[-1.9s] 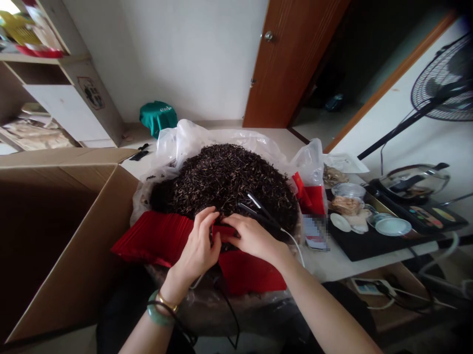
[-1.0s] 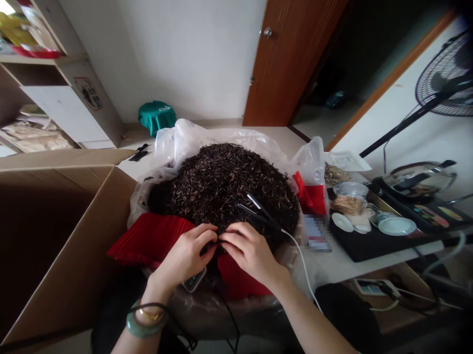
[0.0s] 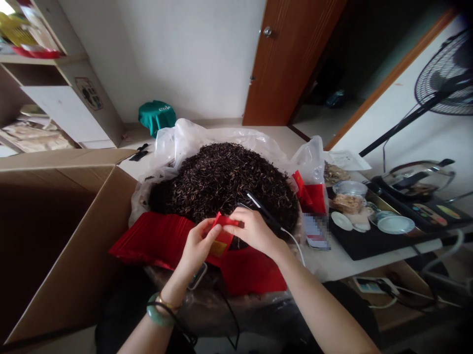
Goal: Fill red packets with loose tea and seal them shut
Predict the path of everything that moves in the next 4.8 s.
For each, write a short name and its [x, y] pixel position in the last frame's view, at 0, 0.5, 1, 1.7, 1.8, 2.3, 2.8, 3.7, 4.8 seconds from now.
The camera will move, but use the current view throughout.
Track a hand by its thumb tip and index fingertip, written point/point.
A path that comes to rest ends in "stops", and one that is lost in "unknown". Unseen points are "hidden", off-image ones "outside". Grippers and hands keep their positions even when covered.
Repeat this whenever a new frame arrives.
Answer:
red packet with gold label: [221, 237] [216, 237] [219, 249] [217, 248] [216, 248] [217, 249] [221, 254] stops
black handheld heat sealer: [262, 213] [262, 213] [262, 213] [258, 210] [258, 210] [257, 209] [231, 233] [229, 233] [233, 226]
left hand: [224, 226]/[224, 224] [212, 221]/[209, 223] [229, 234]/[224, 230] [230, 233]/[227, 231] [230, 232]/[227, 230] [229, 233]/[227, 233] [238, 247]/[234, 239] [239, 245]/[233, 240] [232, 234]/[228, 234]
right hand: [223, 227]/[232, 235] [221, 223]/[225, 225] [219, 227]/[220, 231] [255, 215]/[257, 202] [255, 214]/[258, 202] [256, 216]/[252, 203] [234, 245]/[229, 230] [233, 239]/[227, 231] [235, 238]/[231, 219]

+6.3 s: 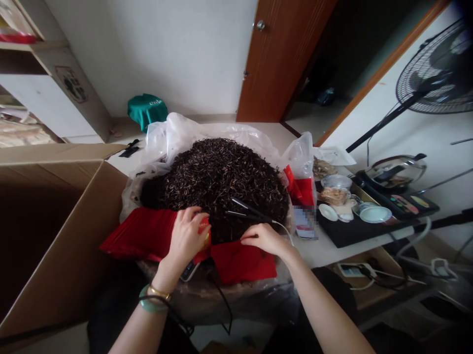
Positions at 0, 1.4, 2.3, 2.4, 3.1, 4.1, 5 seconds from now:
red packet with gold label: [204, 239] hidden hidden hidden hidden [196, 220] [196, 220]
red packet with gold label: [240, 258] [218, 240] [229, 220] [227, 220] [221, 232] [221, 233] [210, 226]
black handheld heat sealer: [250, 212] [250, 212] [250, 212] [250, 212] [250, 212] [250, 212] [260, 201]
left hand: [206, 224]/[208, 216] [210, 221]/[209, 223] [219, 228]/[220, 209] [214, 226]/[218, 209] [222, 235]/[228, 219] [216, 236]/[223, 220] [213, 230]/[210, 212]
right hand: [240, 241]/[238, 242] [219, 221]/[212, 209] [229, 220]/[226, 217] [230, 224]/[224, 218] [221, 237]/[213, 236] [236, 228]/[215, 232] [267, 208]/[266, 198]

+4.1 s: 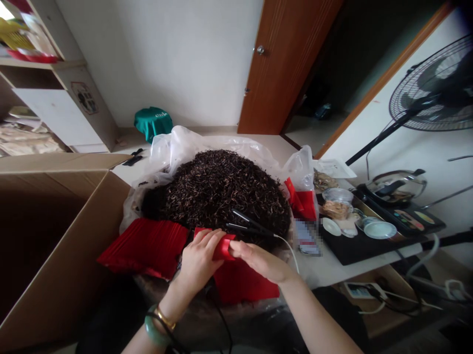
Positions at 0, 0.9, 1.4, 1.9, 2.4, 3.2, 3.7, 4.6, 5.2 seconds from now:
red packet with gold label: [223, 248] [212, 240] [213, 240] [216, 239] [214, 235] [212, 236] [212, 234] [217, 231] [233, 226]
black handheld heat sealer: [252, 226] [262, 214] [268, 217] stops
small black scoop: hidden [236, 239] [234, 235] [232, 239] [244, 214] [212, 227] [215, 229] hidden hidden
left hand: [218, 251]/[225, 233] [215, 243]/[212, 225] [217, 244]/[216, 226] [220, 244]/[216, 227] [219, 239]/[212, 221] [218, 237]/[208, 220] [219, 238]/[208, 219] [225, 238]/[218, 224] [226, 240]/[224, 242]
right hand: [238, 243]/[217, 246] [270, 221]/[269, 211] [236, 250]/[233, 224] [236, 249]/[229, 232] [241, 219]/[238, 211] [221, 230]/[204, 215] [216, 235]/[201, 213] [224, 229]/[222, 231] [232, 211]/[232, 217]

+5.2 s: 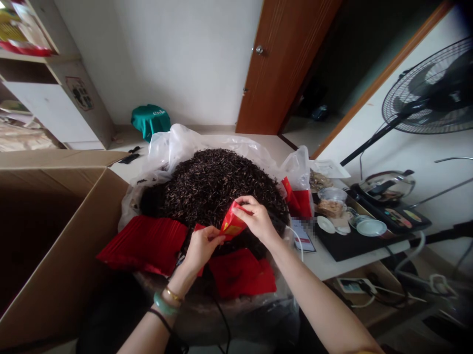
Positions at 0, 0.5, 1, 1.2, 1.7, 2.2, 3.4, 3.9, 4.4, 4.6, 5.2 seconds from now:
red packet with gold label: [232, 223] [222, 235] [225, 245] [221, 242] [224, 236] [219, 236] [221, 246] [219, 245] [219, 245] [218, 247] [220, 241]
left hand: [225, 237]/[223, 239] [227, 240]/[230, 230] [234, 248]/[235, 236] [234, 246]/[232, 234] [218, 228]/[214, 228] [214, 225]/[210, 215] [223, 232]/[222, 229] [222, 228]/[223, 232] [220, 228]/[224, 233] [218, 225]/[224, 233] [232, 237]/[228, 230]
right hand: [232, 208]/[231, 214] [236, 239]/[234, 241] [231, 241]/[234, 242] [226, 238]/[227, 241] [225, 229]/[231, 233] [224, 224]/[228, 229] [229, 223]/[225, 229] [235, 231]/[232, 221] [224, 226]/[224, 230] stops

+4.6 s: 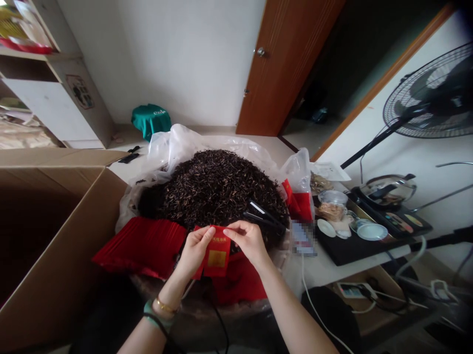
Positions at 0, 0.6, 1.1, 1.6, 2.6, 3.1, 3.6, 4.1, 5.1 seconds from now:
red packet with gold label: [217, 251] [219, 245] [220, 256] [219, 258] [215, 251] [218, 252] [223, 255] [206, 239] [209, 241]
left hand: [218, 228]/[223, 236] [231, 241]/[228, 233] [237, 258]/[228, 256] [234, 251]/[229, 247] [230, 236]/[226, 238] [227, 242]/[218, 243] [238, 247]/[231, 247] [220, 226]/[216, 225] [225, 230]/[218, 228]
right hand: [223, 230]/[224, 231] [224, 229]/[227, 232] [213, 227]/[216, 231] [213, 234]/[211, 236] [273, 183]/[273, 182] [221, 232]/[219, 226] [224, 235]/[223, 236] [236, 259]/[234, 248] [249, 219]/[247, 219]

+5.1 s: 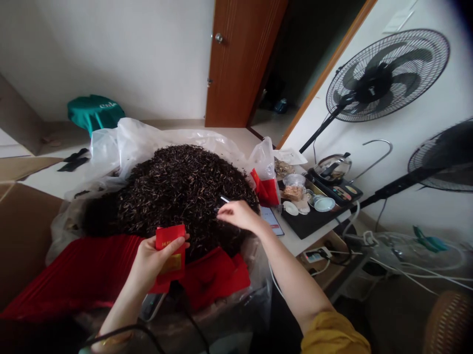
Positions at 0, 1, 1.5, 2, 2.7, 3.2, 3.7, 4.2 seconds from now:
bunch of red packets: [266, 190] [266, 190] hidden hidden [258, 181] [263, 183] [258, 181] hidden

